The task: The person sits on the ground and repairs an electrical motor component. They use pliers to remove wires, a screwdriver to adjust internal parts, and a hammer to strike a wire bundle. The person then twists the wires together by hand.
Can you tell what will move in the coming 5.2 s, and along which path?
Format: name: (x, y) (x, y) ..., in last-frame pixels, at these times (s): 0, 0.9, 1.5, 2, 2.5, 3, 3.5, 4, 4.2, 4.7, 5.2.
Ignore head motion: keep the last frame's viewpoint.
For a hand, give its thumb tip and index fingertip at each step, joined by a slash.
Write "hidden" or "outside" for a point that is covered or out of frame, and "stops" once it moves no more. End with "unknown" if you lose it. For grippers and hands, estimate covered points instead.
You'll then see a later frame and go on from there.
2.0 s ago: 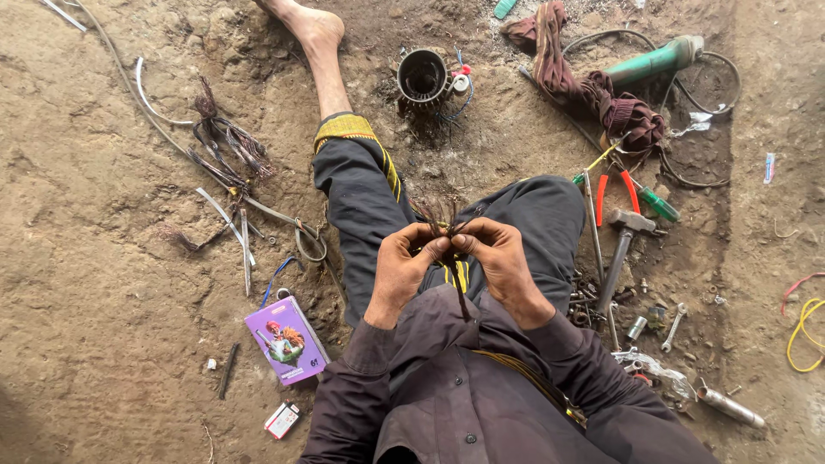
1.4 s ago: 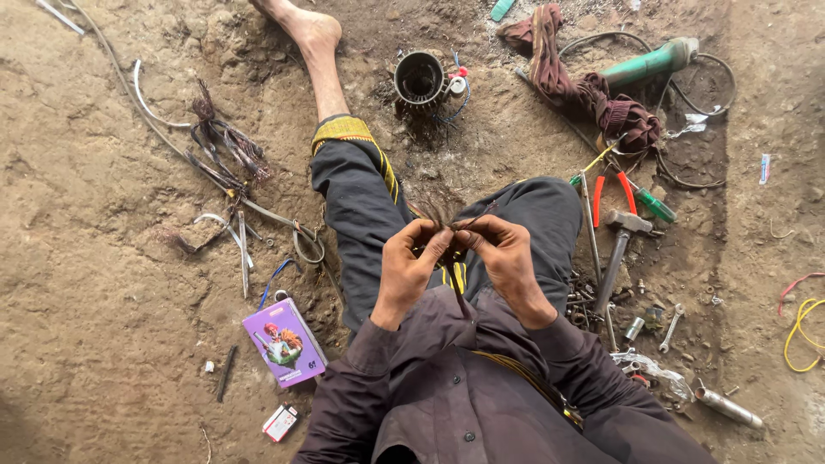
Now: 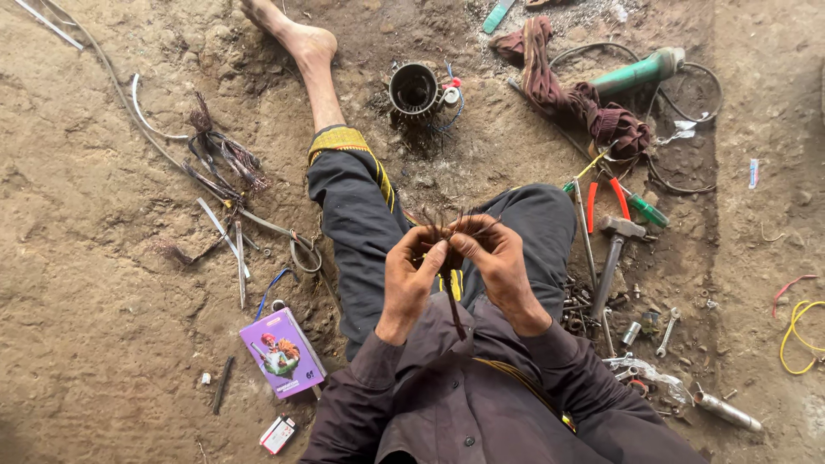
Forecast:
bundle of dark copper wires: (445, 251) (437, 244) (437, 237) (436, 245) (441, 245) (441, 247) (425, 215) (409, 100) (397, 106) (414, 159) (485, 101)
left hand: (442, 244)/(447, 239) (440, 235)/(435, 230) (441, 234)/(440, 222) (424, 230)/(430, 223) (429, 231)/(430, 227) (436, 230)/(436, 222) (400, 190)/(401, 187) (416, 239)/(430, 237) (403, 208)/(416, 207) (408, 136)/(407, 119) (417, 203)/(432, 200)
right hand: (458, 238)/(457, 230) (456, 238)/(469, 233) (450, 224)/(461, 213) (448, 224)/(443, 216) (448, 224)/(447, 211) (452, 228)/(450, 213) (447, 256)/(443, 250) (443, 103)/(447, 109) (417, 124)/(415, 131) (441, 194)/(431, 192) (469, 86)/(466, 82)

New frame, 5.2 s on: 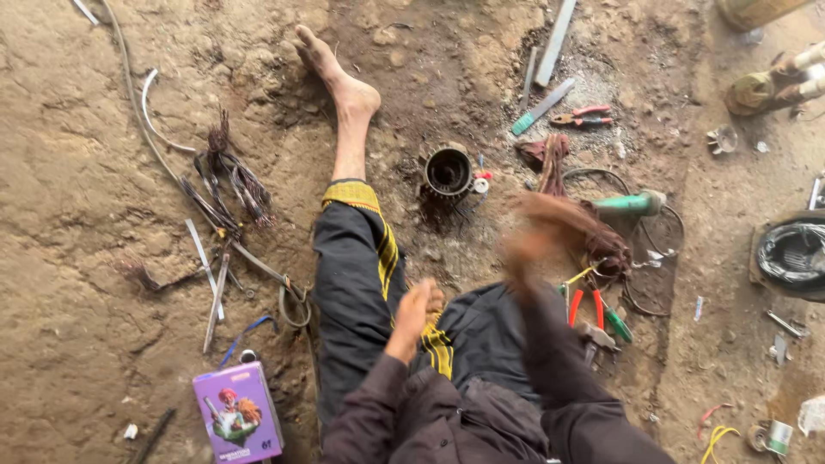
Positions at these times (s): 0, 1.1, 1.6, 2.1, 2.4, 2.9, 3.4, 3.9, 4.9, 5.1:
bundle of dark copper wires: (535, 219) (493, 310) (483, 336) (470, 350) (466, 373) (342, 369) (314, 383) (326, 358) outside outside
left hand: (425, 279)/(437, 276) (491, 317)/(495, 309) (481, 337)/(484, 327) (469, 353)/(470, 346) (459, 362)/(459, 361) (339, 357)/(349, 356) (300, 368)/(313, 365) (322, 365)/(337, 365) outside outside
right hand: (525, 203)/(520, 196) (514, 323)/(511, 296) (499, 333)/(494, 318) (480, 360)/(481, 336) (481, 368)/(488, 345) (403, 354)/(406, 328) (322, 267)/(324, 252) (314, 255)/(320, 243) (700, 47)/outside outside

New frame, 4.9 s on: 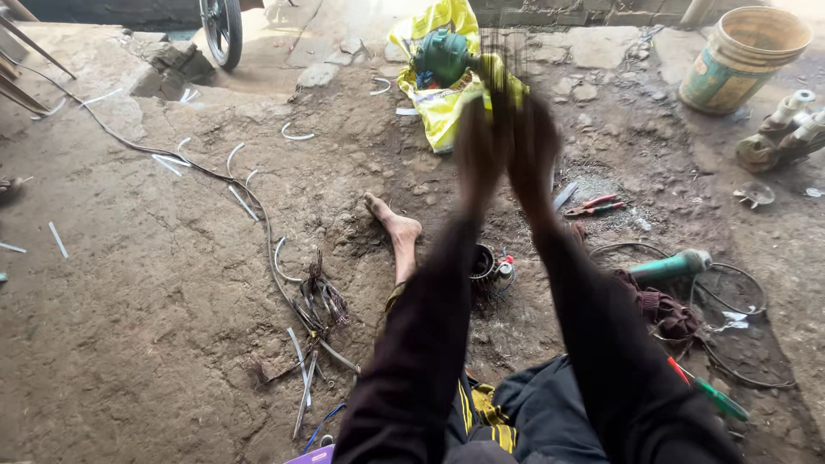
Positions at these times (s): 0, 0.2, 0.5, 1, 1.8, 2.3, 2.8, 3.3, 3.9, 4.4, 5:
bundle of dark copper wires: (503, 90) (480, 57) (482, 325) (487, 375) (457, 396) (484, 410) (467, 402) (471, 395) (465, 393) (444, 389) (447, 386)
left hand: (504, 114)/(493, 105) (486, 55)/(481, 51) (480, 339)/(483, 328) (482, 374)/(493, 373) (472, 402)/(478, 404) (488, 412)/(496, 411) (471, 400)/(481, 403) (473, 397)/(478, 400) (474, 404)/(477, 397) (462, 400)/(456, 384) (463, 393)/(458, 381)
right hand: (521, 127)/(513, 110) (505, 67)/(495, 64) (502, 335)/(499, 335) (505, 381)/(499, 383) (526, 402)/(525, 401) (519, 399)/(522, 395) (513, 420)/(508, 406) (499, 410)/(499, 395) (505, 382)/(511, 353) (490, 400)/(490, 373) (490, 399)/(500, 379)

